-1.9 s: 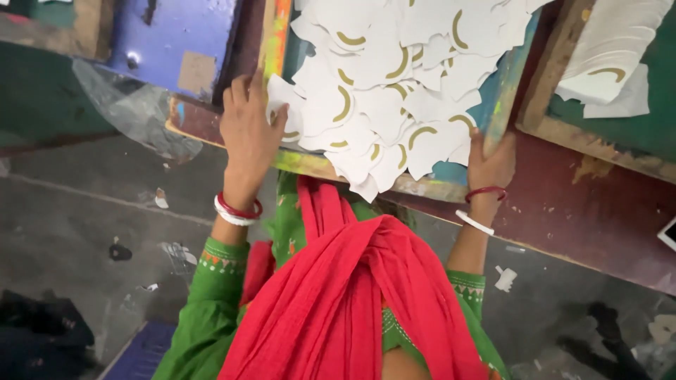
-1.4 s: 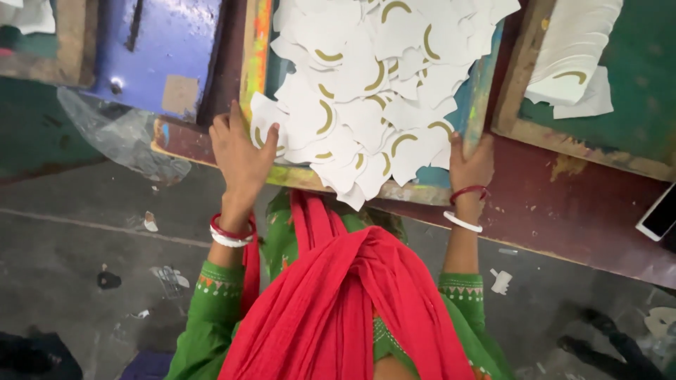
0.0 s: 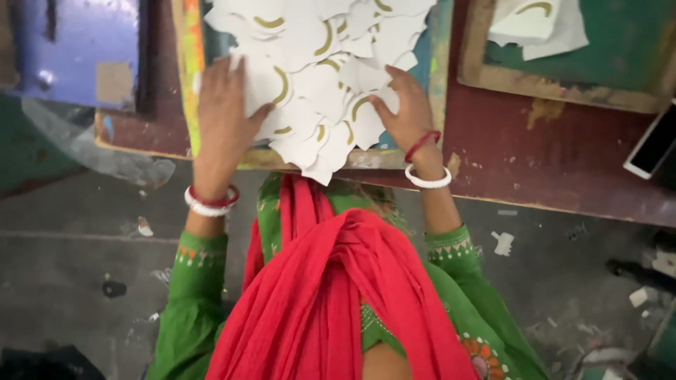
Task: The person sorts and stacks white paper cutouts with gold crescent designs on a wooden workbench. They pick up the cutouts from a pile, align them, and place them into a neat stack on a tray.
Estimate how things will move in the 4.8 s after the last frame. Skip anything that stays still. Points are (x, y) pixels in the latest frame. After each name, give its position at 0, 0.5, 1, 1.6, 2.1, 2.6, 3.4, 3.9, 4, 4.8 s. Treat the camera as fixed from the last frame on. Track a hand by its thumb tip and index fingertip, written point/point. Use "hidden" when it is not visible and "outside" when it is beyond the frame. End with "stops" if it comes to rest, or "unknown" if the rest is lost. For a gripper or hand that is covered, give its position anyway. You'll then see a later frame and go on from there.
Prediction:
wooden screen tray with yellow paint: (315, 32) (337, 38) (348, 35) (359, 14) (359, 14) (359, 14) (359, 14) (342, 8) (322, 10) (316, 16)
left hand: (270, 106)/(238, 56) (239, 114)/(202, 86) (239, 113)/(225, 99) (282, 130)/(244, 97) (289, 132)/(246, 89) (279, 122)/(275, 104) (286, 101)/(273, 85) (231, 112)/(214, 94) (224, 110)/(195, 90) (211, 76)/(178, 59)
right hand: (374, 101)/(394, 68) (432, 132)/(464, 109) (399, 51)/(421, 16) outside outside outside outside outside outside outside

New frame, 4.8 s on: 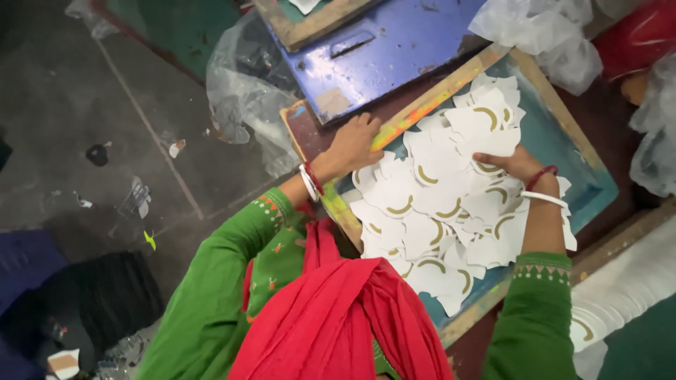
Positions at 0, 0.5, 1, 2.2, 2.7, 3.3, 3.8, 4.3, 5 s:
wooden screen tray with yellow paint: (465, 190) (453, 170) (430, 143) (447, 134) (462, 154) stops
large bunch of white crescent cutouts: (470, 153) (467, 143) (456, 110) hidden hidden (592, 291) (571, 289) (585, 255) (585, 255)
left hand: (380, 152)/(375, 128) (377, 152)/(383, 112) (349, 118)/(350, 78) (372, 144)/(371, 112) (393, 220)/(400, 189) (391, 213)/(395, 188) (385, 210)/(391, 186) (372, 175)/(375, 131) (373, 174)/(380, 129)
right hand: (476, 157)/(489, 152) (480, 159)/(488, 144) (460, 123)/(474, 101) unknown

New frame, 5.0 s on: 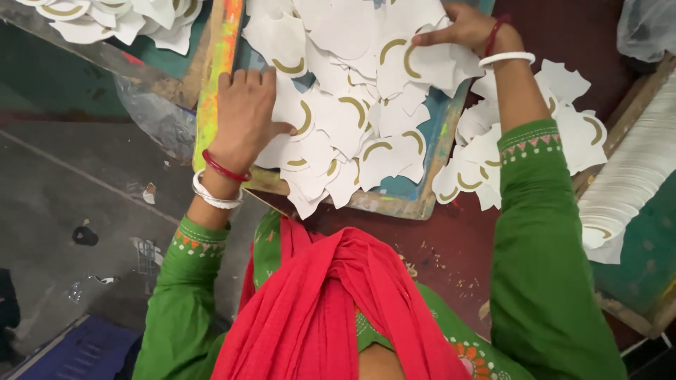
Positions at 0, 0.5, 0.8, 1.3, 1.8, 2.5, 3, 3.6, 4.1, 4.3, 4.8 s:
bunch of white crescent cutouts: (407, 42) (435, 50) (548, 105) (499, 138) (499, 138) (499, 138) (499, 138) (499, 138) hidden hidden hidden
bunch of white crescent cutouts: (343, 121) (343, 121) (343, 121) (338, 117) (328, 124) (320, 167) (313, 161) (322, 99) (473, 91) (514, 152) (472, 144)
left hand: (292, 132)/(268, 78) (286, 120)/(273, 77) (279, 117)/(266, 75) (285, 114)/(259, 71) (281, 128)/(280, 104) (276, 180)/(291, 153) (276, 163)/(271, 145) (282, 107)/(265, 78) (267, 101)/(251, 82) (328, 153)/(308, 121) (442, 139)/(439, 91)
right hand: (416, 44)/(422, 20) (453, 34)/(464, 15) (551, 94)/(572, 76) (543, 121)/(597, 104) (343, 118)/(358, 60) (384, 160)/(372, 147) (385, 160)/(372, 150) (364, 111)/(362, 86) (505, 67)/(509, 67) (526, 153)/(527, 111) (539, 126)/(559, 107)

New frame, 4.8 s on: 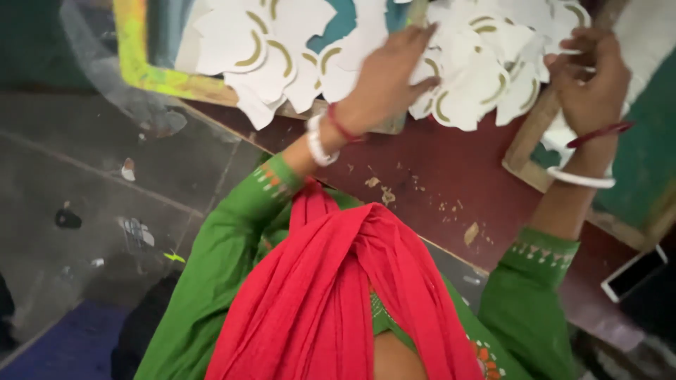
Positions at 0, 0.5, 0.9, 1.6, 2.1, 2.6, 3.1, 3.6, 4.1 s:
small bunch of white crescent cutouts: (269, 53) (273, 65) (288, 68) (542, 66) (486, 55) stops
plain white triangular cutout: hidden hidden hidden (376, 43) (456, 141) (474, 159) stops
left hand: (437, 82)/(433, 23) (255, 85)/(215, 48) (271, 81)/(255, 50) (376, 18)/(375, 2) (438, 148)/(447, 117) (342, 46)/outside (349, 36)/outside outside (476, 61)/(483, 46)
right hand: (549, 59)/(575, 33) (270, 38)/outside (294, 79)/(296, 36) (547, 72)/(566, 43) (518, 96)/(537, 79) (387, 95)/(417, 74) (436, 71)/(459, 53) (488, 110)/(487, 83) (531, 143)/(542, 133)

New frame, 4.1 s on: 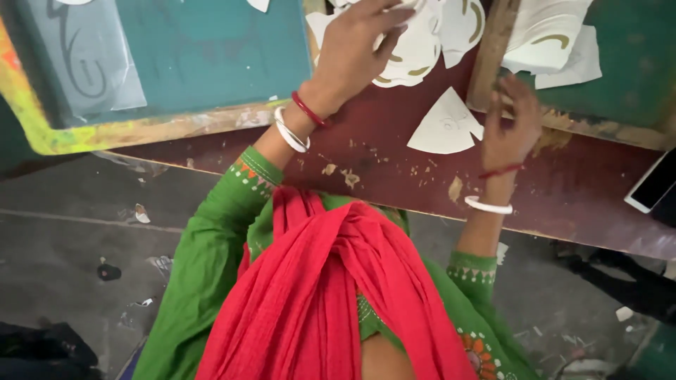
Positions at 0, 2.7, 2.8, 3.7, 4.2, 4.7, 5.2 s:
stack of white crescent cutouts: hidden (115, 20) (99, 22) (7, 86) (13, 115) (161, 104) (160, 83)
handful of white crescent cutouts: hidden outside outside (119, 1) (142, 5) outside outside
left hand: (401, 28)/(403, 11) (126, 35)/outside (108, 47)/outside (8, 105)/outside (23, 127)/outside (124, 113)/(148, 90) (171, 99)/(159, 77)

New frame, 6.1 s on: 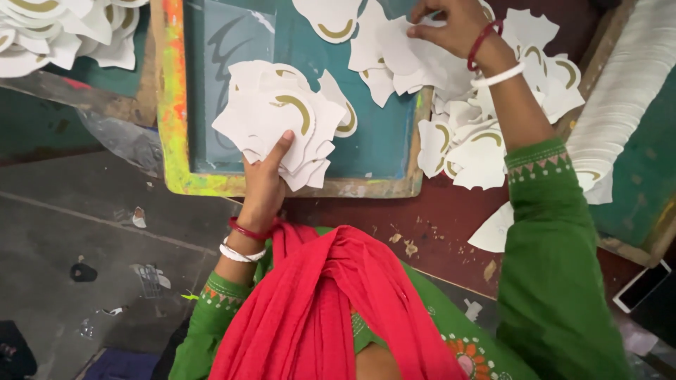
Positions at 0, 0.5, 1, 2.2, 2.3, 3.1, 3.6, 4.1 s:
stack of white crescent cutouts: (280, 121) (288, 122) (284, 119) (276, 120) (276, 119) (281, 107) (272, 110) (259, 114)
handful of white crescent cutouts: (412, 53) (424, 51) (412, 53) (350, 21) (345, 18) (468, 78) stops
single white crescent cutout: hidden hidden hidden hidden hidden (282, 110) (275, 114) (343, 88)
left hand: (288, 136)/(276, 114) (296, 135)/(284, 114) (291, 132)/(281, 115) (286, 135)/(272, 118) (285, 137)/(270, 118) (290, 131)/(288, 111) (247, 135)/(278, 109) (234, 130)/(267, 105)
right hand: (408, 43)/(414, 24) (463, 23)/(475, 5) (427, 65)/(440, 22) unknown

